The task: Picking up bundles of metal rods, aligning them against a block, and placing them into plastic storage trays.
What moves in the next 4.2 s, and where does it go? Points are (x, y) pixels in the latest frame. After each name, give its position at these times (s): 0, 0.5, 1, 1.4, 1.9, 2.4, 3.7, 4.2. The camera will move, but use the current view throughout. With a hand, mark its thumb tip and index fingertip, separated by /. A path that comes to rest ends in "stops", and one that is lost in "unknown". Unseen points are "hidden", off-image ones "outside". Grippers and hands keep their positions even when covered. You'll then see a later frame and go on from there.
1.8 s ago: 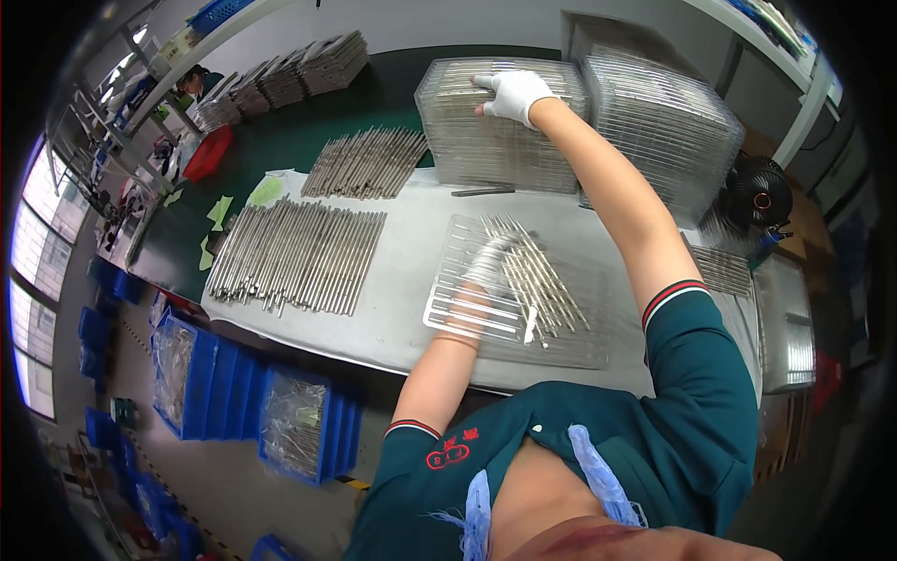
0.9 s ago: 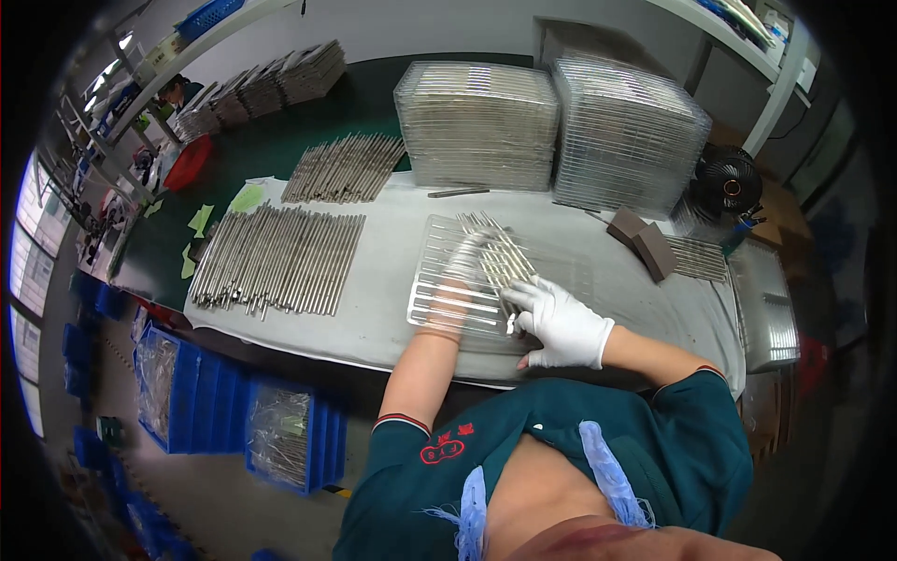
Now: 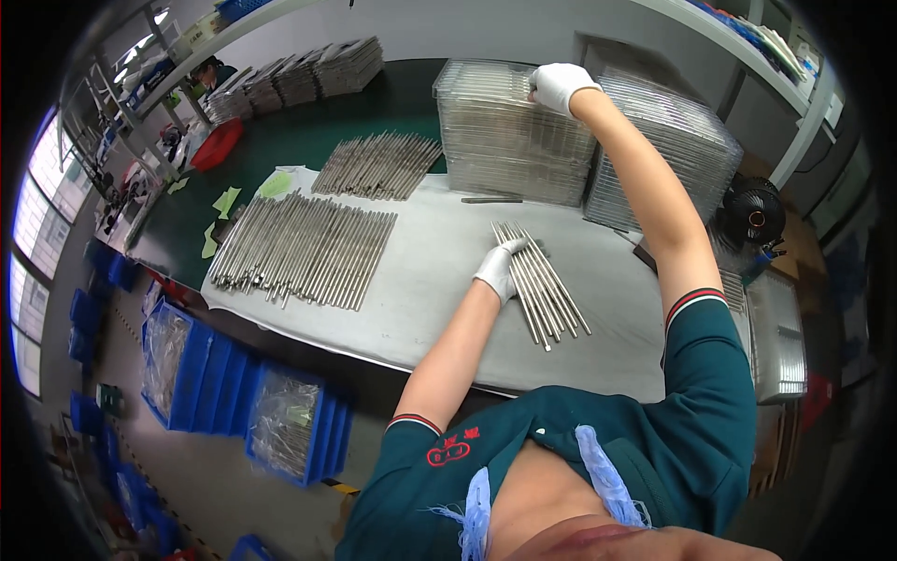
bundle of metal rods: (552, 280) (551, 282) (551, 281) (550, 282) (547, 279) (584, 251) (503, 228) (505, 74)
left hand: (522, 240)/(538, 242) (522, 241)/(537, 244) (522, 241)/(537, 244) (520, 240)/(536, 243) (524, 232)/(537, 228) (511, 227)/(521, 223) (517, 232)/(526, 225) (522, 233)/(528, 227)
right hand: (531, 97)/(538, 91) (509, 102)/(515, 76) (485, 118)/(485, 82) (488, 155)/(486, 110) (530, 274)/(525, 277) (575, 249)/(567, 248) (541, 197)/(530, 184) (542, 85)/(544, 75)

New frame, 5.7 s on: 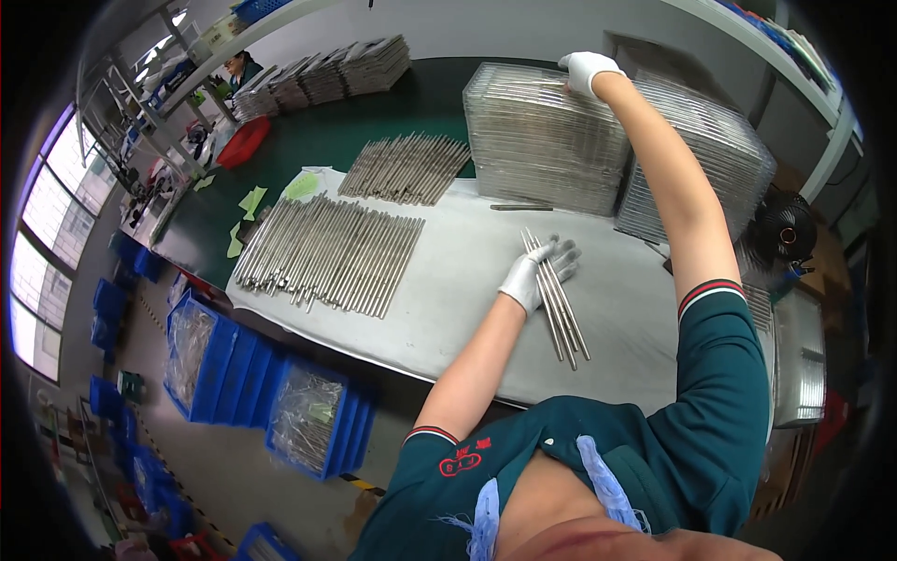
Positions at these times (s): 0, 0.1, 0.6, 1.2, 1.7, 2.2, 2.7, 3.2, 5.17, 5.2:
bundle of metal rods: (555, 299) (552, 299) (570, 281) (549, 253) (541, 53) (537, 65) (535, 66) (526, 75) hidden hidden
left hand: (549, 244)/(557, 236) (545, 243)/(554, 237) (587, 239)/(604, 234) (526, 222)/(554, 226) (472, 219)/(526, 211) (478, 220)/(531, 213) (483, 220)/(534, 216) (482, 222)/(533, 218) (444, 216)/(488, 207) (444, 216)/(489, 206)
right hand: (568, 89)/(565, 69) (551, 80)/(553, 58) (576, 314)/(556, 308) (573, 280)/(570, 284) (576, 69)/(575, 62) (564, 76)/(562, 63) (563, 72)/(565, 65) (568, 73)/(571, 63) (792, 412)/(796, 407) (792, 411)/(796, 406)

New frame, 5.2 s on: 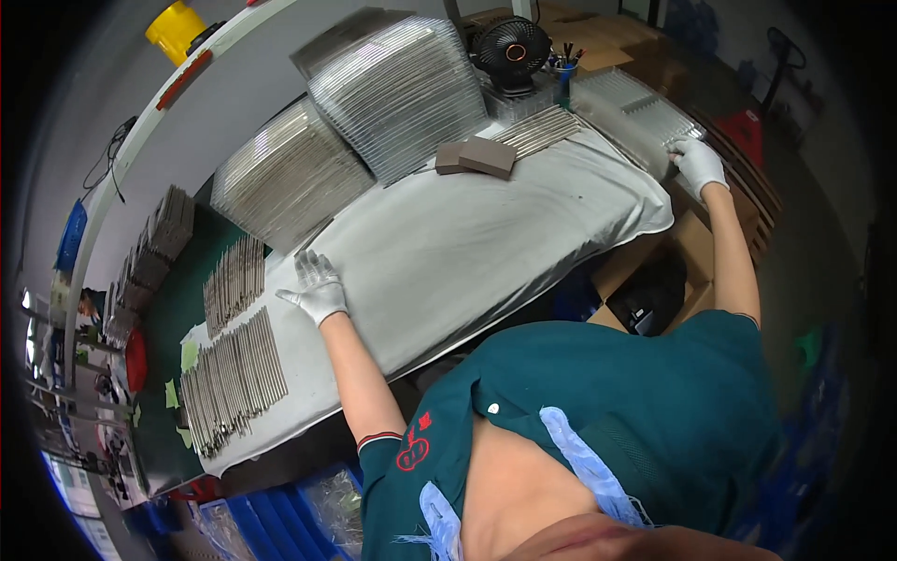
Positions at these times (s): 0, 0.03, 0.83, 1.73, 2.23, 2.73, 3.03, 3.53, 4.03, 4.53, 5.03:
clear plastic tray: (638, 112) (642, 113) (659, 27) (370, 291) (223, 155) (257, 143) (262, 145) (263, 144) (256, 150) stops
left hand: (273, 290)/(297, 256) (273, 290)/(297, 255) (273, 295)/(296, 259) (290, 278)/(304, 255) (288, 275)/(305, 253) (287, 272)/(304, 251) (290, 270)/(308, 250) (287, 272)/(306, 251) (282, 277)/(301, 254) (283, 277)/(301, 253) (289, 269)/(308, 245)
right hand: (675, 159)/(675, 152) (673, 158)/(673, 151) (713, 36)/(713, 36) (423, 310)/(401, 273) (261, 162)/(254, 132) (281, 146)/(284, 120) (255, 188)/(237, 161) (260, 187)/(244, 157) (346, 96)/(334, 67) (354, 84)/(346, 64) (364, 77)/(356, 55)

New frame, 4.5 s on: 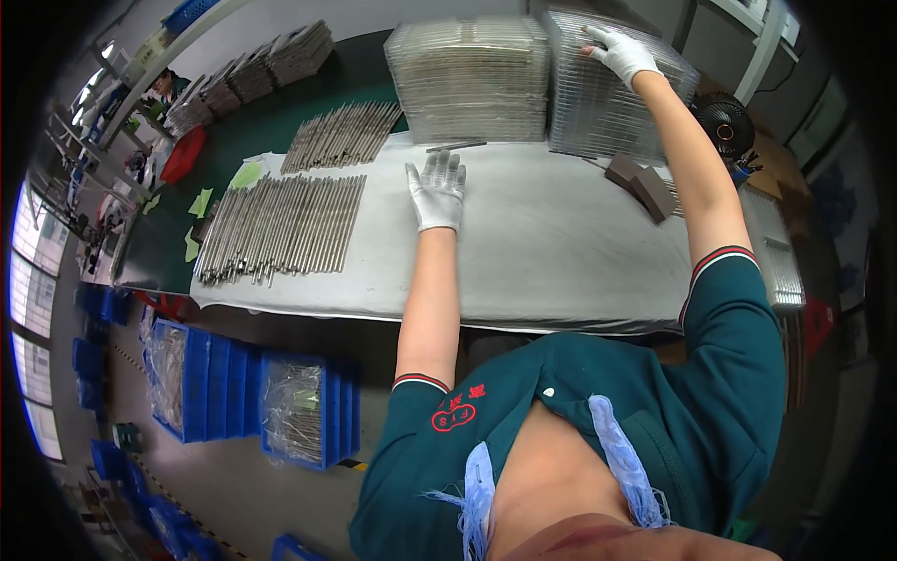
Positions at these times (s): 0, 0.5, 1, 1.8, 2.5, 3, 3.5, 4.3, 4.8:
brown rectangular block: (622, 171) (622, 171) (622, 171) (622, 171) (617, 170) (527, 162) (530, 165) (535, 154) (531, 148)
brown rectangular block: (653, 194) (653, 194) (653, 194) (651, 188) (648, 200) (564, 180) (618, 177) (622, 164) (624, 167)
left hand: (404, 164)/(433, 154) (415, 161)/(446, 152) (417, 162)/(448, 154) (398, 165)/(428, 158) (401, 164)/(430, 158) (407, 161)/(436, 156) (412, 156)/(439, 153) (526, 172)/(533, 131) (523, 164)/(535, 123)
right hand: (582, 49)/(583, 28) (594, 50)/(595, 28) (587, 51)/(587, 27) (648, 206)/(664, 167) (630, 190)/(628, 144) (549, 175)/(531, 135) (607, 184)/(589, 142) (624, 184)/(617, 140) (612, 201)/(617, 157)

